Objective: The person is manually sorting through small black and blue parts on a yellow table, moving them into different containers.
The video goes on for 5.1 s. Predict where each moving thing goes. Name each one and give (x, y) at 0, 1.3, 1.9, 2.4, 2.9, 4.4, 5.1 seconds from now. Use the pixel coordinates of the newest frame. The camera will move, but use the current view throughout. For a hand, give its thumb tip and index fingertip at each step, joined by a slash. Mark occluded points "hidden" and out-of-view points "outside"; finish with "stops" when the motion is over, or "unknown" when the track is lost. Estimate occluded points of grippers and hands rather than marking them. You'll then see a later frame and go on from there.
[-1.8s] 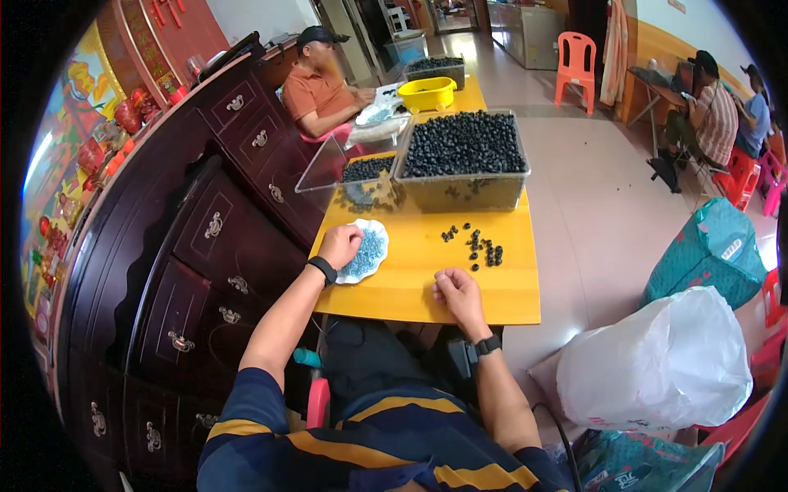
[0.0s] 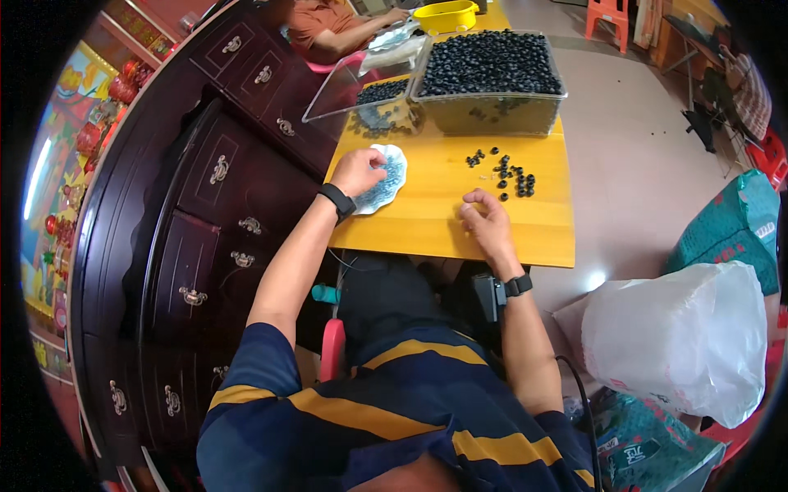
left hand: (387, 175)/(386, 164) (375, 187)/(376, 179) (386, 210)/(384, 190) (385, 212)/(385, 198) (384, 209)/(386, 199) (483, 162)/(482, 159) (496, 145)/(502, 141)
right hand: (463, 206)/(465, 201) (463, 208)/(461, 209) (464, 208)/(461, 209) (463, 207)/(460, 209) (469, 182)/(468, 176) (469, 201)/(463, 201) (465, 199)/(461, 192)

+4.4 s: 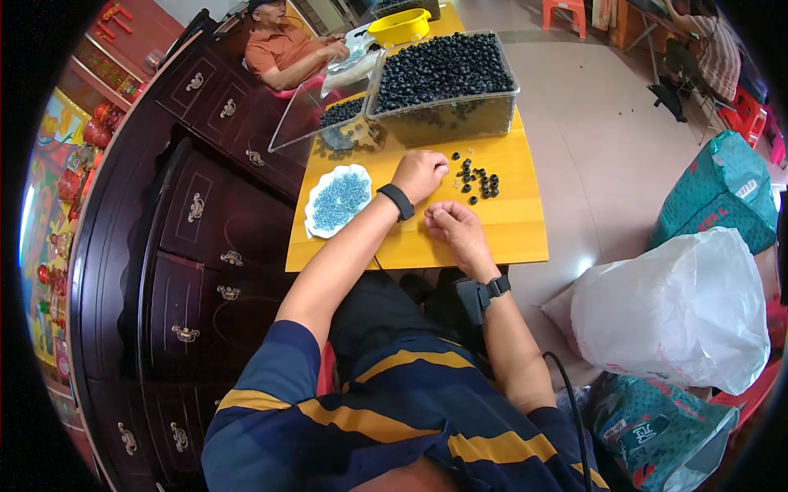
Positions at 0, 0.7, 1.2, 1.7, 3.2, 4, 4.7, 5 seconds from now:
left hand: (445, 168)/(445, 165) (457, 149)/(462, 145) (464, 152)/(464, 152) (410, 161)/(413, 162) (404, 233)/(409, 233) (402, 234)/(410, 236) stops
right hand: (435, 209)/(430, 210) (431, 207)/(427, 201) (429, 207)/(427, 198) (440, 203)/(436, 199) (459, 192)/(455, 187) (462, 171)/(459, 168) (503, 217)/(506, 206) (483, 213)/(484, 204)

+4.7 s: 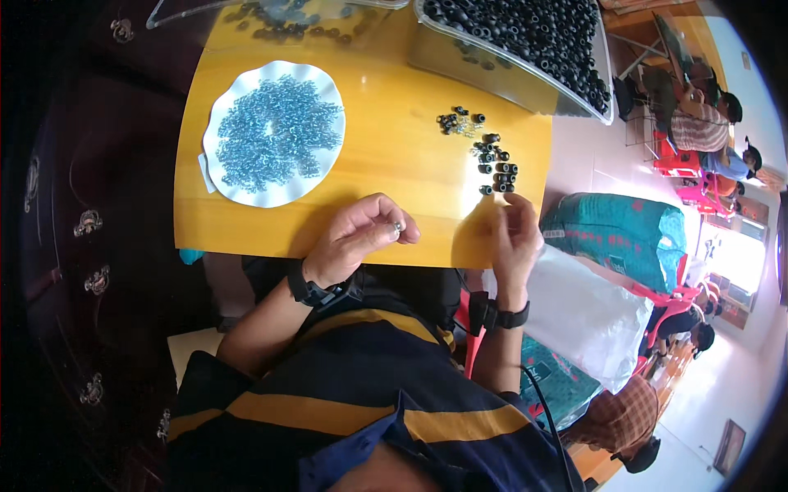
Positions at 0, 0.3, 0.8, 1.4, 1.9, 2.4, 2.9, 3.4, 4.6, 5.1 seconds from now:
round black plastic shell: (499, 187) (499, 187) (499, 187) (499, 187) (499, 187) (499, 187) (499, 187) (495, 189) (483, 252) (480, 258)
small translucent blue insert: (398, 228) (396, 228) (398, 227) (393, 223) (391, 225) (387, 225) (385, 223) (387, 233) (479, 254) (490, 252)
left hand: (393, 231)/(399, 230) (391, 232)/(397, 231) (392, 230)/(397, 232) (386, 224)/(394, 224) (385, 225)/(392, 223) (380, 227)/(389, 223) (380, 224)/(386, 223) (386, 237)/(383, 231) (474, 253)/(482, 247) (473, 261)/(477, 254)
right hand: (500, 211)/(506, 198) (480, 198)/(485, 188) (502, 196)/(505, 188) (417, 172)/(425, 149) (412, 158)/(426, 128) (409, 180)/(430, 145) (511, 200)/(521, 186) (494, 196)/(501, 190) (482, 253)/(479, 236) (485, 259)/(478, 244)

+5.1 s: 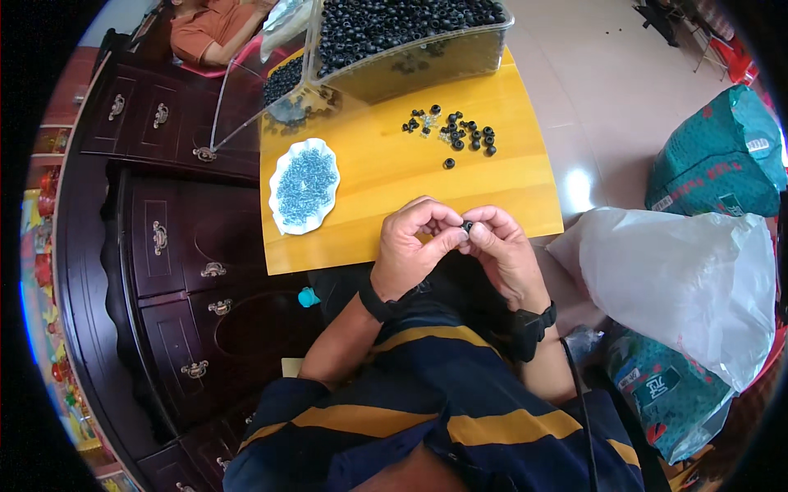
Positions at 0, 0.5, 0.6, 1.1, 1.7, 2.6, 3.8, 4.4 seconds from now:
round black plastic shell: (467, 226) (495, 214) (498, 212) (500, 211) (501, 208) (493, 212) (486, 218) (486, 218)
small translucent blue insert: (477, 217) (494, 214) (497, 212) (499, 211) (498, 209) (492, 212) hidden hidden
small black plastic cap: (405, 128) (405, 128) (405, 128) (405, 128) (407, 126) (481, 208) (482, 218) (483, 218)
left hand: (461, 231)/(458, 222) (456, 477)/(464, 472) outside (420, 375)/(419, 366) (404, 134)/(400, 123) (474, 208)/(482, 199) (476, 225)/(486, 211) (477, 224)/(483, 212)
right hand: (477, 227)/(469, 215) (507, 214)/(496, 201) (509, 213)/(499, 200) (510, 214)/(500, 199) (513, 211)/(503, 198) (505, 214)/(496, 201) (497, 216)/(489, 206) (498, 214)/(483, 204)

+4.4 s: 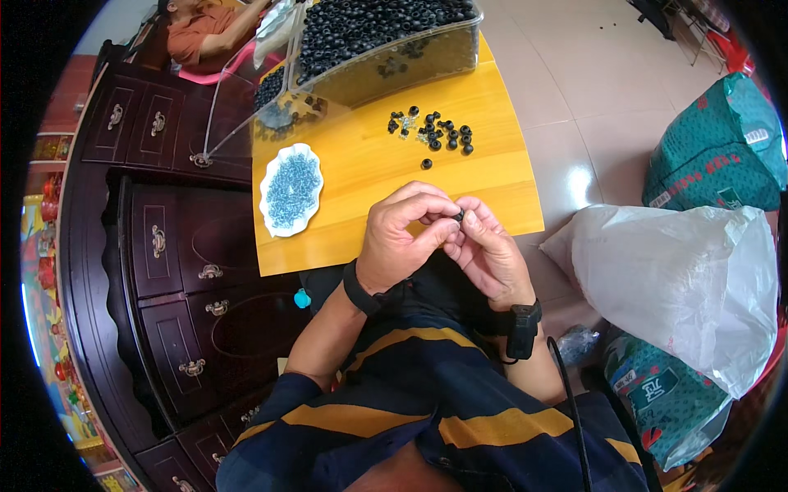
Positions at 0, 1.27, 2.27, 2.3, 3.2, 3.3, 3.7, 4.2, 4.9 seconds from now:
round black plastic shell: (459, 216) (451, 229) (447, 236) (446, 236) (486, 194) (485, 187) (491, 178) (481, 181) (481, 181)
round black plastic shell: (435, 145) (435, 145) (435, 145) (435, 145) (437, 147) (437, 146) (436, 164) (439, 182) (436, 221)
left hand: (451, 223)/(455, 211) (448, 244)/(457, 225) (446, 247)/(452, 232) (445, 247)/(451, 231) (435, 164)/(439, 144) (437, 166)/(441, 146) (442, 180)/(442, 159) (442, 190)/(438, 181) (431, 221)/(430, 216)
right hand: (473, 213)/(459, 203) (460, 225)/(459, 214) (453, 233)/(461, 223) (453, 233)/(461, 223) (488, 198)/(492, 189) (490, 191)/(493, 183) (497, 177)/(500, 167) (462, 205)/(461, 193) (451, 219)/(436, 217)

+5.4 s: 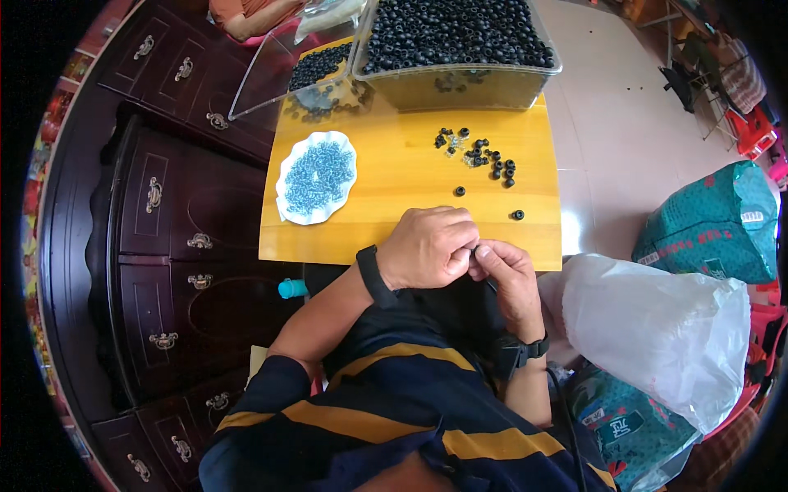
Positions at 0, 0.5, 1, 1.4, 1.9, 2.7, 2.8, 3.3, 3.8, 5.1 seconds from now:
round black plastic shell: (474, 252) (477, 250) (483, 246) (485, 245) (484, 245) (481, 244) (481, 242) (492, 236) stops
left hand: (465, 247)/(464, 243) (465, 250)/(463, 244) (477, 247)/(470, 244) (475, 243)/(470, 240) (477, 245)/(476, 239) (475, 242)/(473, 235) (473, 241)/(471, 233) (439, 182)/(437, 178) (447, 174)/(448, 171) (426, 177)/(425, 176)
right hand: (482, 249)/(467, 245) (486, 247)/(471, 247) (490, 244)/(475, 243) (490, 242)/(476, 239) (487, 239)/(474, 245) (489, 239)/(475, 240) (491, 239)/(477, 238) (496, 234)/(484, 232) stops

